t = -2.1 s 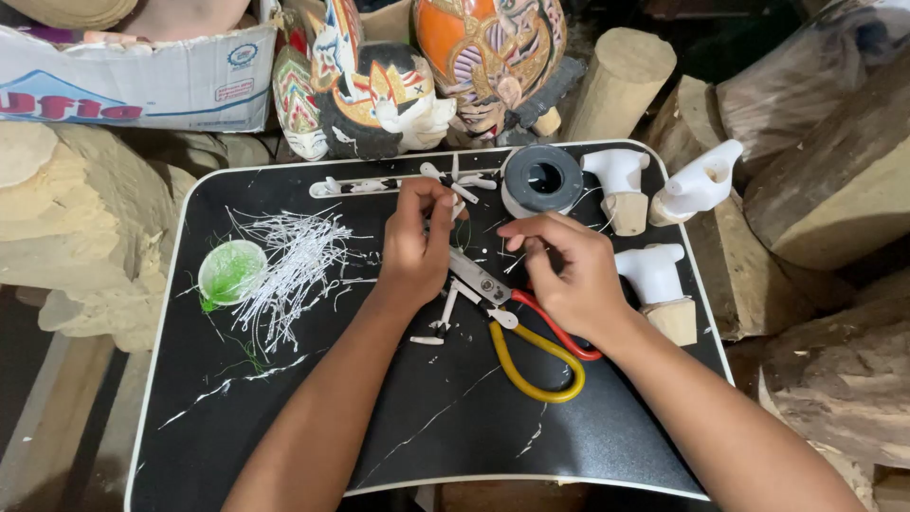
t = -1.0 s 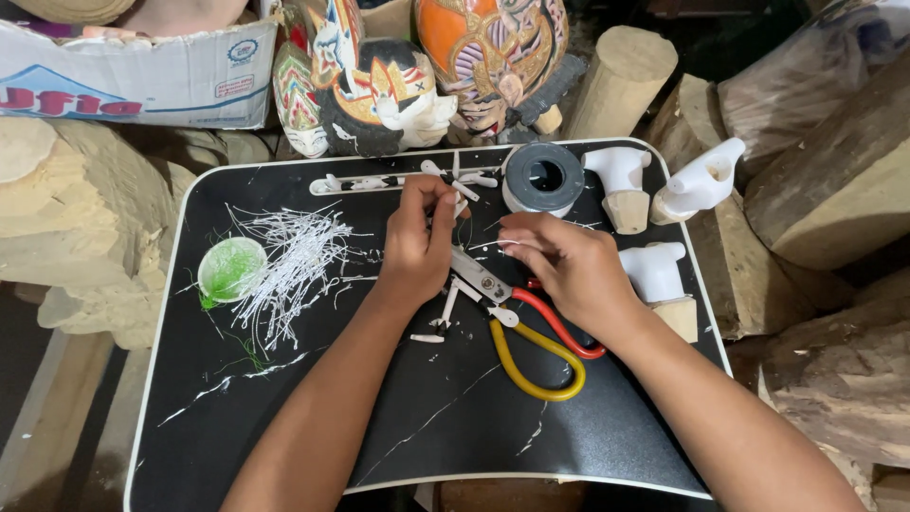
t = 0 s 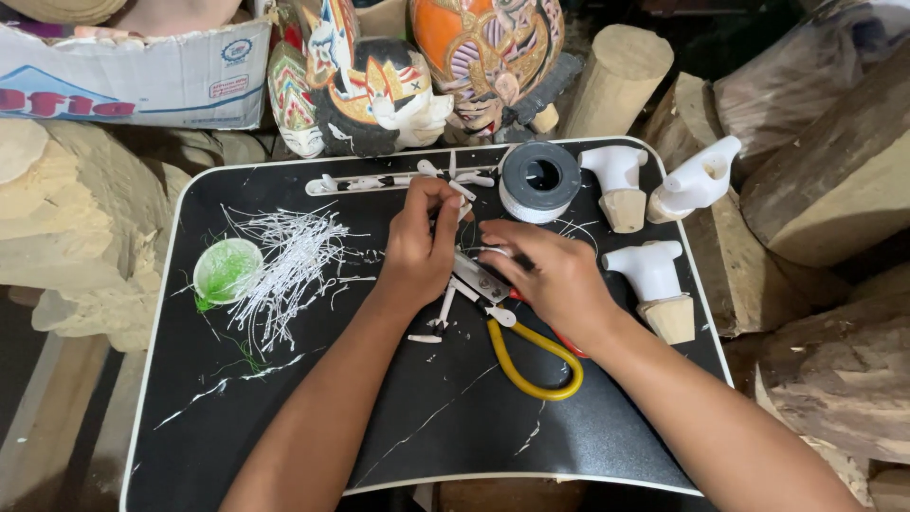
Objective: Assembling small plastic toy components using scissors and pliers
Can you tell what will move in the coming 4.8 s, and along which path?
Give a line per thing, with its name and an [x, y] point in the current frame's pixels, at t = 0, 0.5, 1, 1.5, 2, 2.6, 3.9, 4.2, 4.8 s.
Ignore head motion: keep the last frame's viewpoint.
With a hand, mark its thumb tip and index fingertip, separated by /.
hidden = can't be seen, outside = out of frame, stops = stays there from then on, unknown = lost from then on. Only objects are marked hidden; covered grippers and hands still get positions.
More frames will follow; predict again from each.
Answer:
small white jointed puppet arm: [464, 210] [455, 210] [456, 209] [460, 211] [462, 212] [444, 205] [452, 210] stops
short white string: [493, 250] [495, 255] [488, 256] [490, 258] [493, 256] hidden [512, 267] hidden hidden
left hand: [453, 197]/[453, 202] [441, 191]/[446, 195] [442, 192]/[446, 196] [449, 193]/[452, 197] [451, 195]/[454, 199] [429, 186]/[433, 190] [437, 192]/[440, 196] stops
right hand: [485, 248]/[480, 230] [496, 247]/[488, 230] [482, 313]/[452, 277] [485, 315]/[448, 263] [484, 306]/[448, 255] [505, 267]/[497, 265] [489, 286]/[497, 206] [469, 278]/[474, 223] [475, 273]/[482, 270]

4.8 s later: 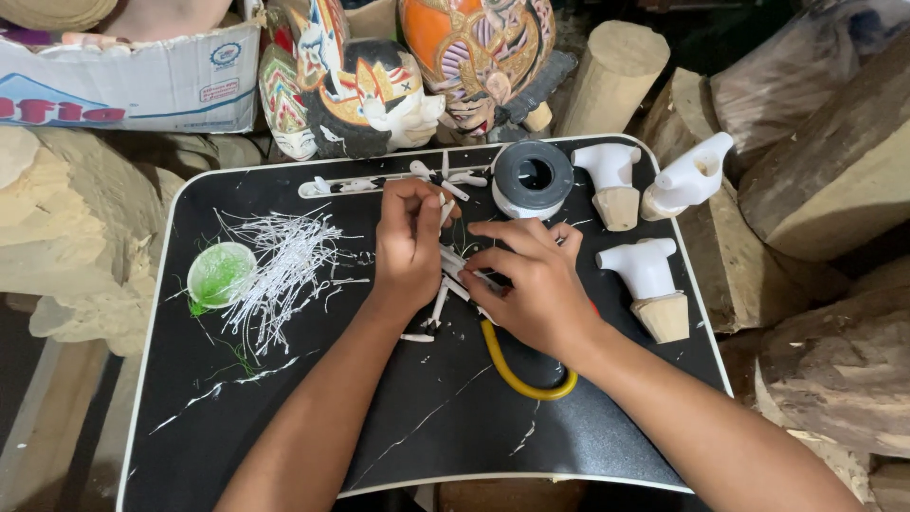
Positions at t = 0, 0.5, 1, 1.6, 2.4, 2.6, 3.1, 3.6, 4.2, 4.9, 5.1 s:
small white jointed puppet arm: [446, 212] [440, 209] [450, 213] [470, 219] [510, 242] [521, 243] [523, 244] [518, 242] [517, 243] [521, 236] [524, 227]
short white string: hidden hidden [482, 242] [509, 241] [524, 239] [527, 231] [524, 232] [520, 230] [503, 230] [493, 219] [504, 213]
thin green threading line: [464, 235] [461, 232] [467, 230] [481, 227] [480, 222] [477, 216] [473, 218] [469, 217] [460, 216] [442, 207] [447, 201]
left hand: [431, 196]/[434, 201] [424, 194]/[426, 197] [436, 196]/[437, 195] [463, 209]/[458, 213] [455, 205]/[457, 213] [434, 197]/[437, 204] [428, 193]/[431, 197] [421, 191]/[423, 199] [408, 190]/[409, 196] [391, 184]/[394, 187] [400, 184]/[403, 187]
right hand: [468, 273]/[475, 271] [479, 269]/[480, 263] [490, 243]/[482, 227] [515, 252]/[502, 214] [498, 241]/[502, 231] [501, 240]/[505, 228] [503, 243]/[508, 232] [501, 238]/[506, 227] [498, 241]/[506, 228] [514, 233]/[515, 224] [518, 228]/[520, 216]

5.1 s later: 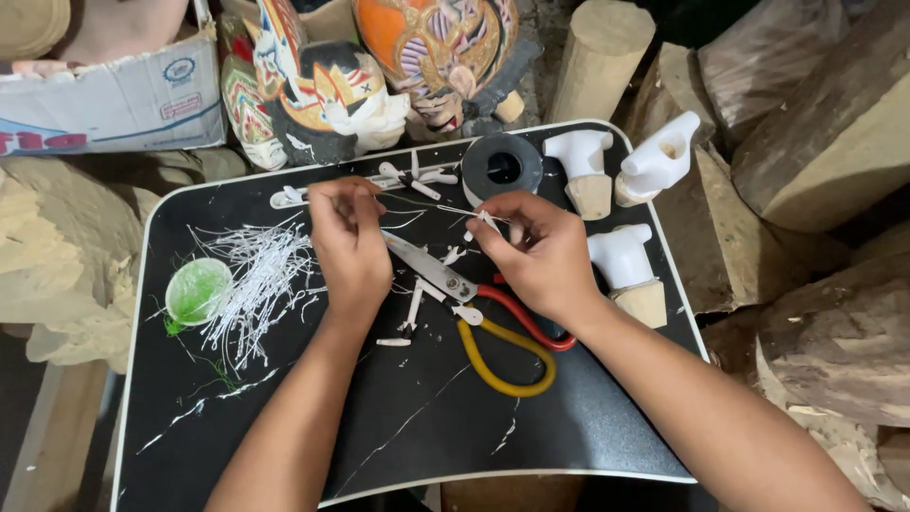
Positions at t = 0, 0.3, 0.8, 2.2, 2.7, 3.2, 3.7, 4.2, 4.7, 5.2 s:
small white jointed puppet arm: [488, 225] [481, 223] [474, 226] [486, 231] [486, 231] [485, 235] [485, 233] [477, 240] [447, 256] [467, 250]
short white string: [466, 212] [473, 213] [469, 215] [459, 223] [458, 224] [456, 226] [459, 225] [451, 237] [454, 240] [460, 233]
thin green threading line: [407, 203] [431, 216] hidden hidden hidden hidden hidden hidden hidden hidden
left hand: [357, 191]/[361, 192] [414, 204]/[411, 206] [444, 222]/[440, 221] [429, 229]/[457, 245] [441, 244]/[434, 205] [443, 229]/[435, 220] [442, 226]/[446, 223] [434, 233]/[436, 240] [445, 240]/[448, 242] [460, 245]/[455, 233]
right hand: [482, 226]/[483, 214] [488, 218]/[488, 207] [484, 221]/[487, 209] [476, 229]/[477, 216] [475, 228]/[475, 215] [473, 232]/[473, 220] [476, 229]/[474, 217] [463, 239]/[464, 224] [450, 252]/[450, 242] [462, 235]/[460, 213]

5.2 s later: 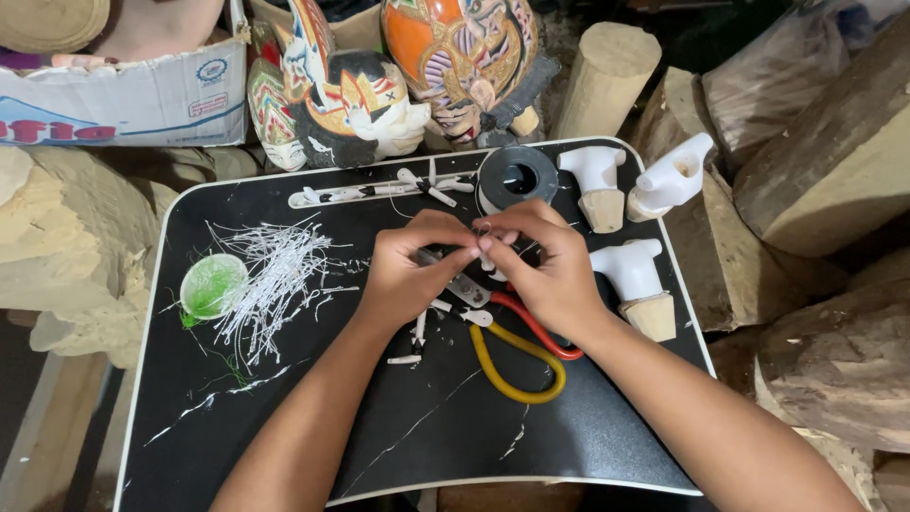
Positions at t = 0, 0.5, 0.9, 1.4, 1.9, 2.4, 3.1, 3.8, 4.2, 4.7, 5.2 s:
small white jointed puppet arm: [486, 256] [486, 260] [479, 258] [461, 255] [467, 247] [468, 244] [466, 252] [468, 253] [470, 254] [475, 250] [476, 249]
left hand: [479, 251]/[475, 239] [477, 252]/[477, 247] [471, 250]/[474, 244] [464, 236]/[464, 240] [472, 241]/[468, 241] [463, 233]/[463, 238] [461, 238]/[463, 242] [463, 240]/[463, 235] [467, 239]/[469, 234] [471, 238]/[469, 241] [474, 235]/[470, 230]
right hand: [483, 241]/[482, 220] [486, 241]/[487, 225] [480, 241]/[472, 244] [475, 251]/[467, 260] [470, 252]/[461, 266] [472, 254]/[467, 261] [474, 242]/[469, 242] [482, 237]/[487, 227] [478, 237]/[474, 231] [484, 238]/[482, 236] [484, 233]/[482, 231]

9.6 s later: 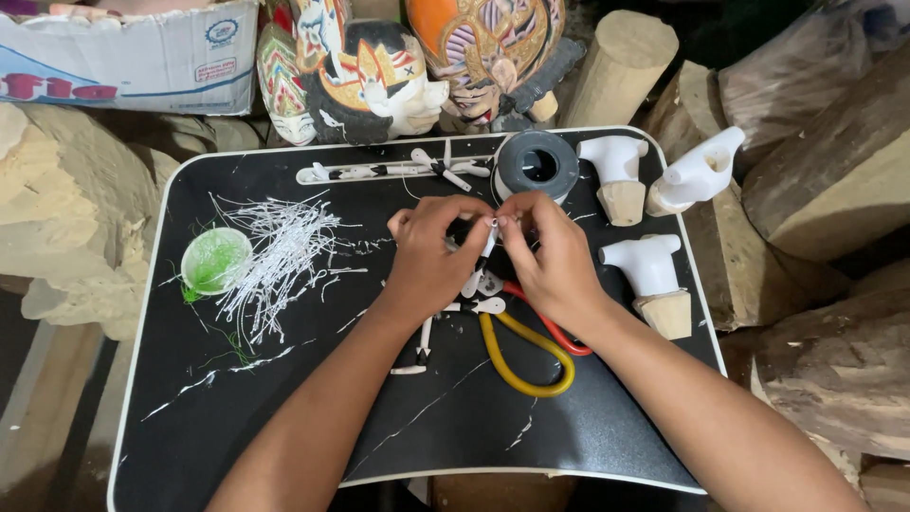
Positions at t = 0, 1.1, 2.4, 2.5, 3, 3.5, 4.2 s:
right hand: [504, 219]/[502, 213] [503, 230]/[504, 206] [494, 226]/[493, 220] [495, 226]/[494, 223] [495, 229]/[493, 226] [520, 243]/[502, 222] [499, 254]/[487, 234]

